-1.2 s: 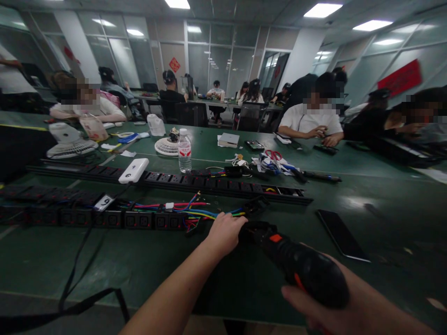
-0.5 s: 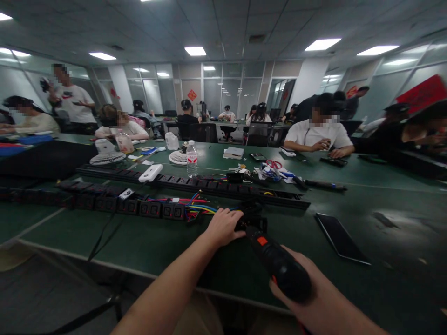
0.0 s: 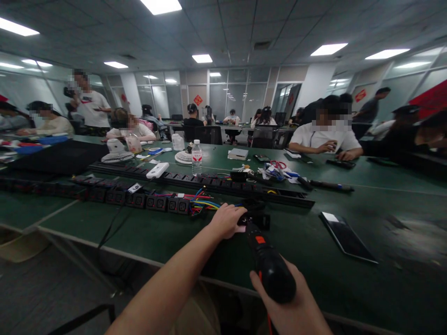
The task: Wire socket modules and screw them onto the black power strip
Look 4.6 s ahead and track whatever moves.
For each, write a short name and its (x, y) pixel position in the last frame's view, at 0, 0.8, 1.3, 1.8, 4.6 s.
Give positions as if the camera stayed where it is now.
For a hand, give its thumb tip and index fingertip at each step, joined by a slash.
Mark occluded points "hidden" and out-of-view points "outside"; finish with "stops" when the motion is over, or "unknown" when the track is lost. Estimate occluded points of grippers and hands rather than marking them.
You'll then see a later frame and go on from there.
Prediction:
right hand: (255, 271)/(257, 264) (265, 269)/(263, 261) (272, 281)/(259, 261) (269, 287)/(261, 267) unknown

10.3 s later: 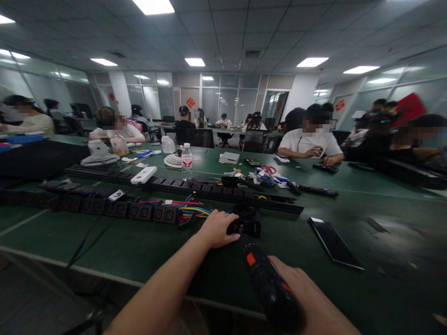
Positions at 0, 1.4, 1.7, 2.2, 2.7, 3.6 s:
right hand: (268, 297)/(255, 274) (267, 306)/(255, 273) (263, 312)/(254, 271) (264, 297)/(251, 269) (266, 298)/(255, 278) (268, 297)/(260, 284)

